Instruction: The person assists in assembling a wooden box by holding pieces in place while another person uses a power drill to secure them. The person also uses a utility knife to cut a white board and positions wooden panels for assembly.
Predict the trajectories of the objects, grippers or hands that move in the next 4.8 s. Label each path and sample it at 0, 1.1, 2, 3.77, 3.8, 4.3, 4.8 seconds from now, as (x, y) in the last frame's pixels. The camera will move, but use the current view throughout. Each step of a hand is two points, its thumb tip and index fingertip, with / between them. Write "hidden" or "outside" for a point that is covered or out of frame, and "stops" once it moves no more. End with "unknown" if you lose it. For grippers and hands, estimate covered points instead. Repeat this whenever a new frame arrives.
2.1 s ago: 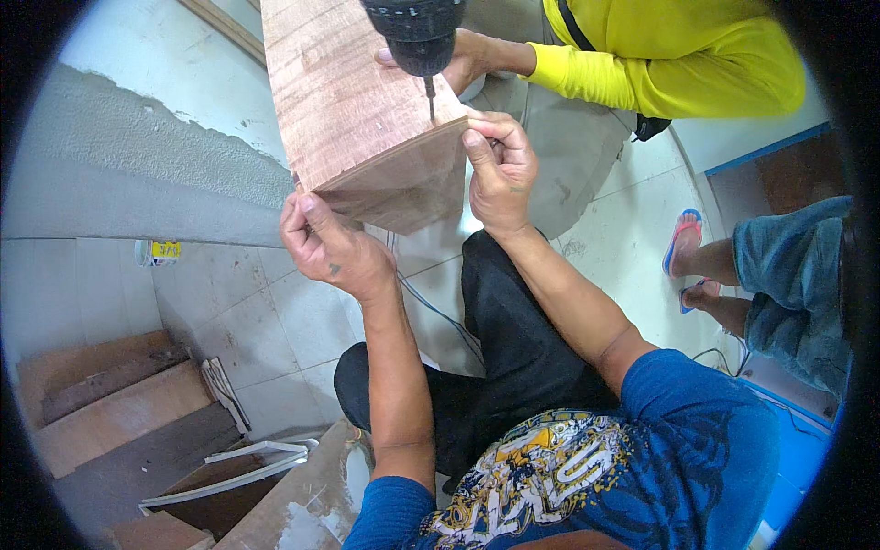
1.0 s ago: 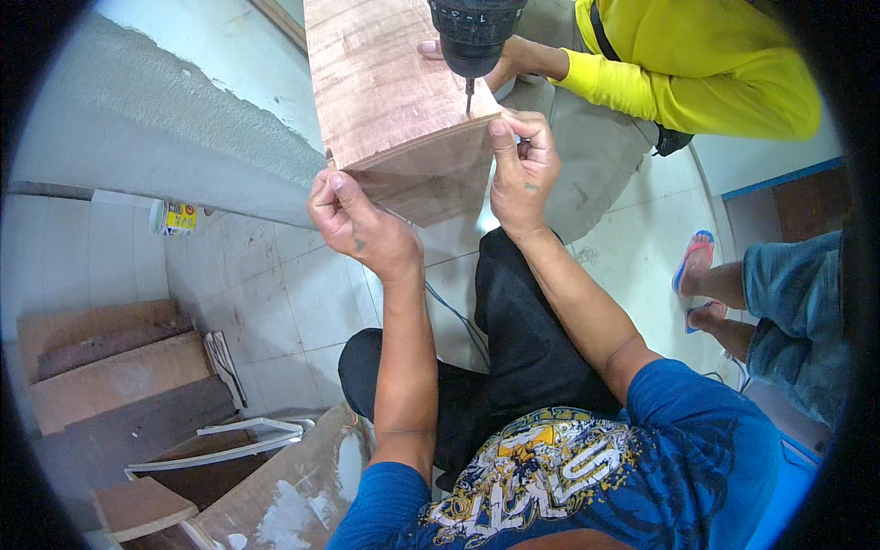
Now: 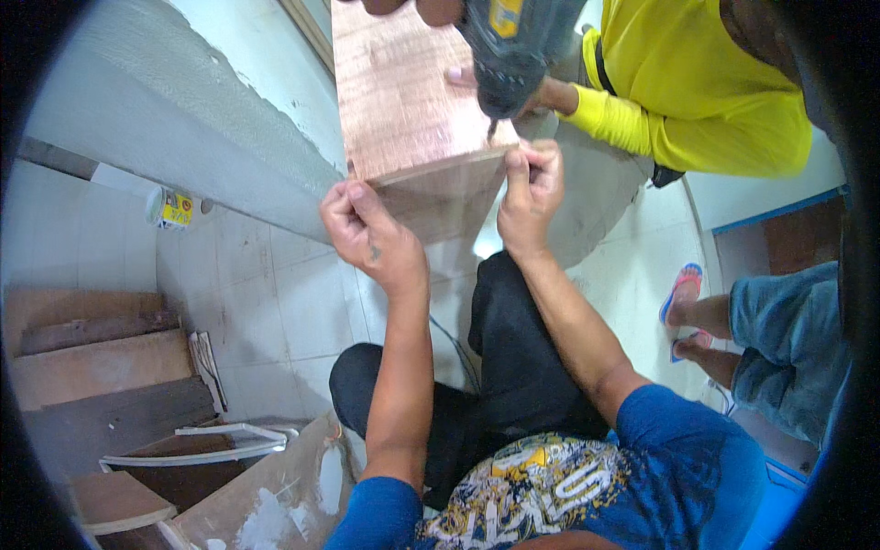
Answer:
plywood box: (424, 126) (423, 129) (424, 133) (412, 113) (410, 111) (419, 113) (415, 127)
left hand: (360, 184)/(364, 193) (353, 180)/(362, 189) (355, 180)/(363, 188) (359, 181)/(350, 175) (358, 183)/(350, 177) (355, 182)/(351, 181) (378, 170)/(339, 160)
right hand: (511, 152)/(517, 155) (572, 228)/(737, 137) (514, 152)/(520, 122) (508, 147)/(505, 97) (513, 147)/(508, 102) (517, 153)/(515, 136) (511, 140)/(515, 118)

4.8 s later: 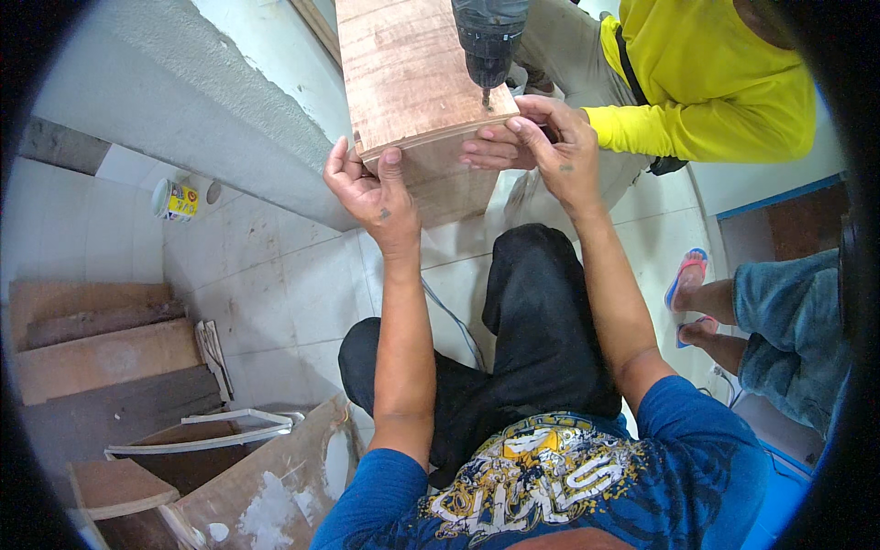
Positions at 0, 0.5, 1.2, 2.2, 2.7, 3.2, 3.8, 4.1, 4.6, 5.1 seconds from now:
left hand: (392, 148)/(355, 140) (393, 153)/(356, 138) (342, 146)/(372, 133) (357, 133)/(371, 122) (367, 150)/(362, 128) (385, 160)/(372, 150) (380, 155)/(370, 136) (369, 158)/(378, 140) stops
right hand: (515, 122)/(518, 102) (522, 127)/(515, 102) (521, 123)/(515, 108) (527, 121)/(519, 107) (521, 128)/(513, 103) (521, 121)/(495, 94) (489, 141)/(504, 82) (492, 128)/(511, 87) (500, 127)/(484, 109) (492, 127)/(485, 110)

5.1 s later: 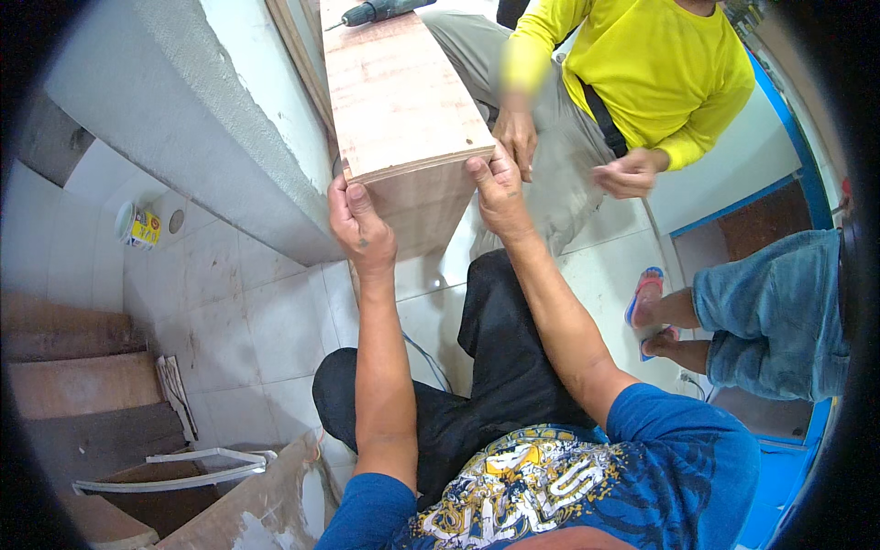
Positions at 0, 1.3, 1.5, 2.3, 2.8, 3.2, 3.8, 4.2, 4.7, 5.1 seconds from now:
plywood box: (408, 129) (410, 130) (410, 129) (398, 141) (406, 202) (408, 231) (405, 160) (402, 148) stops
left hand: (355, 184)/(358, 169) (359, 184)/(362, 175) (361, 182)/(364, 178) (372, 181)/(344, 150) (360, 176)/(333, 140) (360, 170)/(353, 139) (373, 187)/(357, 151) (375, 178)/(360, 143) (371, 182)/(351, 146) (368, 183)/(350, 147)
right hand: (471, 157)/(463, 141) (500, 150)/(470, 136) (503, 150)/(469, 138) (494, 107)/(453, 112) (498, 131)/(473, 139) (534, 174)/(518, 174) (496, 349)/(538, 260) (602, 335)/(584, 288) (552, 145)/(526, 144) (518, 103)/(492, 118)

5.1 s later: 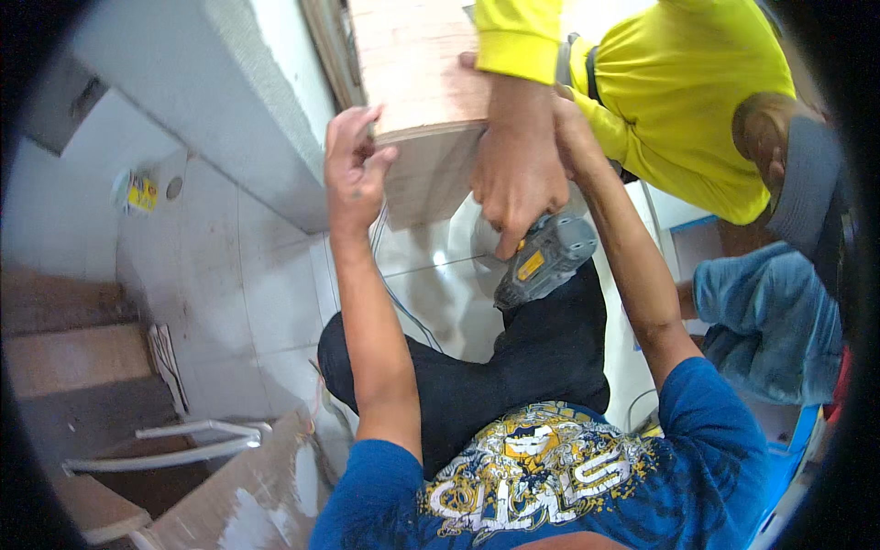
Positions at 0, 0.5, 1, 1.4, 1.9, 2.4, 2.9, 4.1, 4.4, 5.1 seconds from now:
plywood box: (429, 103) (407, 77) (435, 94) (436, 93) (439, 94) (438, 92) (435, 95) stops
left hand: (389, 134)/(375, 97) (386, 129)/(359, 102) (379, 133)/(352, 105) (383, 133)/(360, 107) (391, 131)/(364, 107) (391, 131)/(363, 106) (392, 132)/(366, 105) (390, 135)/(360, 106) (389, 136)/(361, 109) (372, 149)/(347, 123)
right hand: (544, 74)/(515, 86) (554, 140)/(539, 150) (536, 144)/(531, 146) (550, 149)/(546, 151) (498, 117)/(498, 110) (500, 59)/(469, 72) (478, 64)/(458, 78) (506, 130)/(495, 105) (502, 125)/(503, 113) (490, 134)/(488, 123)

